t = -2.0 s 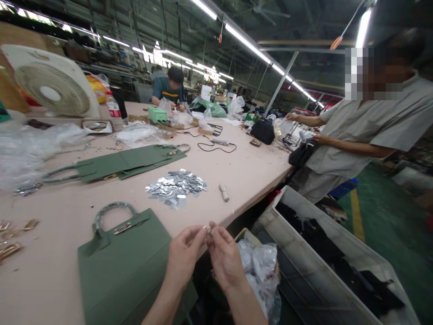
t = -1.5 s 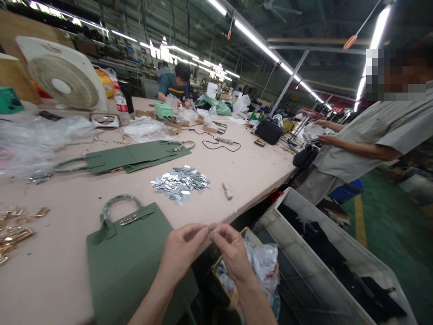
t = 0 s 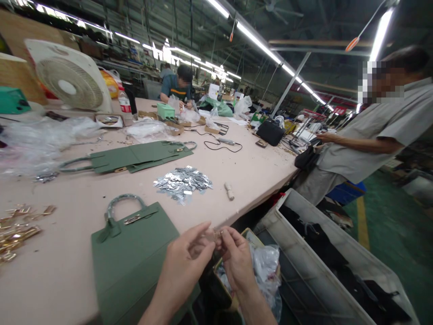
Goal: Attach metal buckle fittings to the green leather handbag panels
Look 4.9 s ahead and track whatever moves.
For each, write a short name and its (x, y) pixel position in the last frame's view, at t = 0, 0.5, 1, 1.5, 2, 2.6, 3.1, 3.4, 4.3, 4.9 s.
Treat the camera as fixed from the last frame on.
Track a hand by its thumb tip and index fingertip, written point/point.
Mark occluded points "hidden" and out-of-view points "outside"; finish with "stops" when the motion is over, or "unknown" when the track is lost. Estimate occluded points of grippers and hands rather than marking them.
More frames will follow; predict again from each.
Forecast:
green leather handbag panel with handle: (139, 265) (139, 265) (142, 266) (153, 266) (196, 252) (221, 255) (222, 264) (227, 269) (223, 276) (220, 281)
gold buckle fitting: (219, 234) (215, 241) (218, 243) (219, 236) (220, 243) (233, 232) (229, 226) (237, 229) (244, 238) (240, 247)
left hand: (214, 242)/(213, 226) (214, 246)/(218, 236) (126, 219)/(96, 221) (129, 222)/(112, 231) (169, 216)/(164, 227) (210, 226)/(207, 224) (221, 236)/(215, 227) (224, 236)/(219, 230) unknown
right hand: (224, 232)/(220, 233) (220, 240)/(217, 240) (223, 242)/(222, 243) (226, 240)/(226, 235) (228, 236)/(224, 238) (237, 229)/(237, 220) (235, 226)/(232, 227) (243, 230)/(236, 231) (250, 235)/(242, 240) (246, 244)/(236, 241)

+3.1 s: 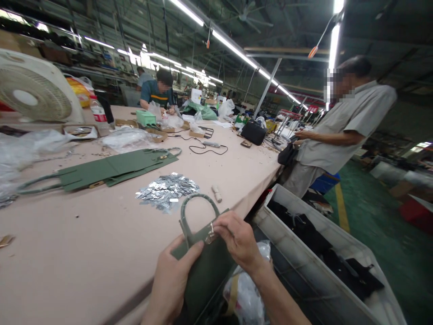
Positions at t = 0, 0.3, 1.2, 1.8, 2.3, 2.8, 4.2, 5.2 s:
green leather handbag panel with handle: (206, 269) (210, 273) (207, 282) (205, 287) (206, 291) hidden (216, 302) (212, 301)
gold buckle fitting: (212, 230) (220, 231) (226, 240) (222, 249) (225, 248) (225, 248) (222, 259) (218, 257)
right hand: (218, 228)/(215, 231) (225, 232)/(219, 234) (231, 235)/(225, 241) (227, 245)/(218, 244) (229, 244)/(222, 248) (228, 254)/(220, 246) (227, 265)/(220, 252) (227, 264)/(216, 256)

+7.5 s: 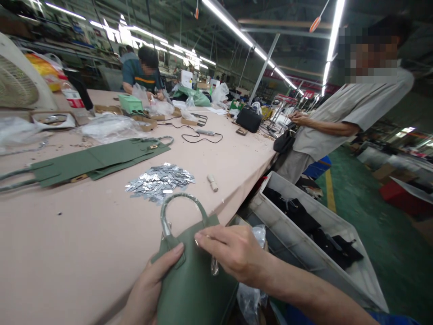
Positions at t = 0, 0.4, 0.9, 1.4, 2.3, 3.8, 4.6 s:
green leather handbag panel with handle: (194, 285) (186, 290) (155, 263) (152, 253) (147, 241) (185, 245) (194, 249)
gold buckle fitting: (198, 242) (182, 241) (165, 240) hidden hidden hidden hidden
small gold metal fitting: hidden hidden hidden hidden outside (187, 221) (196, 220)
left hand: (190, 250)/(195, 238) (187, 248)/(194, 236) (155, 244)/(166, 238) unknown
right hand: (210, 250)/(196, 240) (209, 262)/(193, 241) (185, 244)/(169, 229) (156, 189)/(152, 186) outside (190, 220)/(189, 217) (198, 223)/(195, 220)

